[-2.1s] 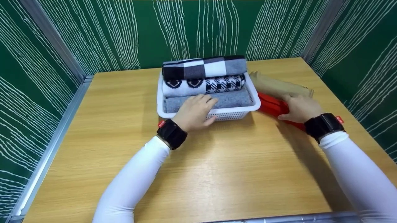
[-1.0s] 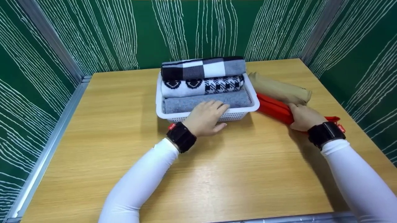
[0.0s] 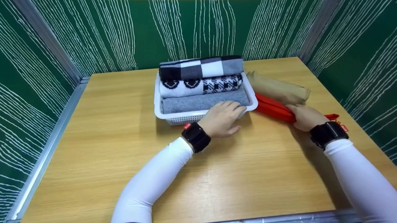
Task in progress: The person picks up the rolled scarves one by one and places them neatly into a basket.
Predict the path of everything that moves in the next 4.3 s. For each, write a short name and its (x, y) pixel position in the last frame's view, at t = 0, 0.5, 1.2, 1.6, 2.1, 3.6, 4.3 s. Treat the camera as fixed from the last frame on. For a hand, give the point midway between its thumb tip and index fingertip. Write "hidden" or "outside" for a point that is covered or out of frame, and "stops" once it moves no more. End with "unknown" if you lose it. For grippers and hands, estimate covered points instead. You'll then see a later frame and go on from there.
red rolled scarf: (287, 113) (289, 115) (290, 117) (291, 117) (292, 118) (293, 121) (294, 121)
left hand: (251, 116) (263, 118) (275, 127) (279, 127) (279, 123) (276, 116) (275, 117)
right hand: (297, 112) (300, 114) (301, 116) (302, 117) (304, 117) (310, 120) (318, 120)

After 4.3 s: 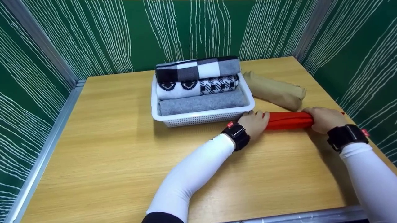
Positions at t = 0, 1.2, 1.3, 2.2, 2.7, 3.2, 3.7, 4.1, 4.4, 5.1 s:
red rolled scarf: (291, 120) (293, 113) (293, 112) (293, 107) (291, 103) (288, 99) (281, 94) (278, 92) (274, 90) (263, 89)
left hand: (272, 117) (275, 115) (276, 115) (277, 116) (273, 118) (269, 111) (261, 106) (257, 102) (255, 100) (243, 97)
right hand: (315, 119) (316, 104) (316, 103) (318, 96) (316, 92) (315, 87) (310, 82) (306, 83) (303, 82) (298, 80)

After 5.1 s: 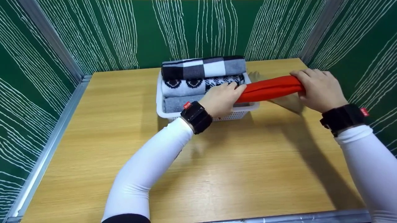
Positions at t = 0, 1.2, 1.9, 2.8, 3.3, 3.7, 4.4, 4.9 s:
red rolled scarf: (269, 89) (249, 89) (237, 90) (223, 93) (216, 96) (212, 99) stops
left hand: (248, 96) (226, 92) (216, 91) (202, 93) (195, 96) (188, 99) (187, 101) (190, 98)
right hand: (304, 82) (288, 83) (273, 85) (261, 87) (253, 91) (248, 93) (246, 95) (244, 93)

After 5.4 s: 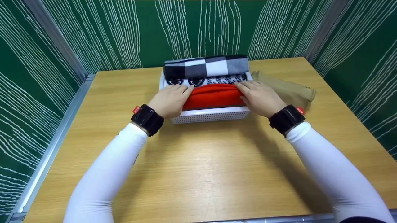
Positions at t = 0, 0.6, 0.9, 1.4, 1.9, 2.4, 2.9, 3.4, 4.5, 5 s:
left hand: (197, 93) (198, 97) (199, 97) (199, 97) (198, 97) (199, 97) (200, 97) (203, 94) (220, 100) (225, 107)
right hand: (245, 89) (244, 91) (243, 92) (242, 93) (242, 93) (243, 92) (253, 86) (271, 78) (294, 78) (292, 84)

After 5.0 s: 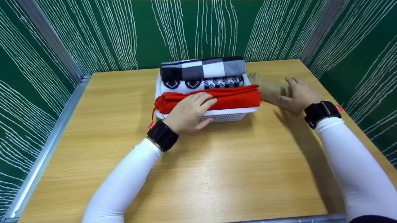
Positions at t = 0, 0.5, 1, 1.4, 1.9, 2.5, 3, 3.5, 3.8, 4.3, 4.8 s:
tan rolled scarf: (279, 92) (279, 92) (279, 91) (278, 92) (278, 92) (278, 93) (279, 95) (281, 98) (281, 100) (282, 102) (283, 105)
left hand: (222, 109) (226, 112) (229, 114) (233, 116) (237, 117) (244, 119) (249, 119) (256, 118) (259, 118) (263, 118) (269, 121)
right hand: (288, 86) (287, 88) (287, 90) (288, 92) (287, 93) (287, 95) (288, 96) (291, 98) (293, 100) (295, 102) (296, 103)

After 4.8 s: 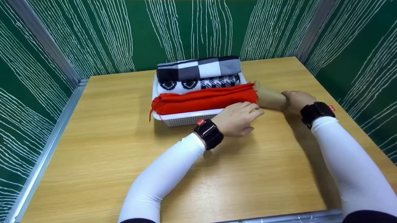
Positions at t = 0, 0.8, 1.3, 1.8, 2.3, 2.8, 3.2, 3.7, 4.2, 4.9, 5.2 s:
tan rolled scarf: (280, 102) (282, 104) (283, 106) (284, 107) (284, 108) (285, 110) (285, 112) (284, 113) stops
left hand: (266, 119) (276, 122) (283, 123) (284, 124) (285, 121) (283, 121) (282, 121) (281, 119) (277, 117) stops
right hand: (293, 100) (294, 103) (294, 104) (296, 105) (296, 106) (296, 108) stops

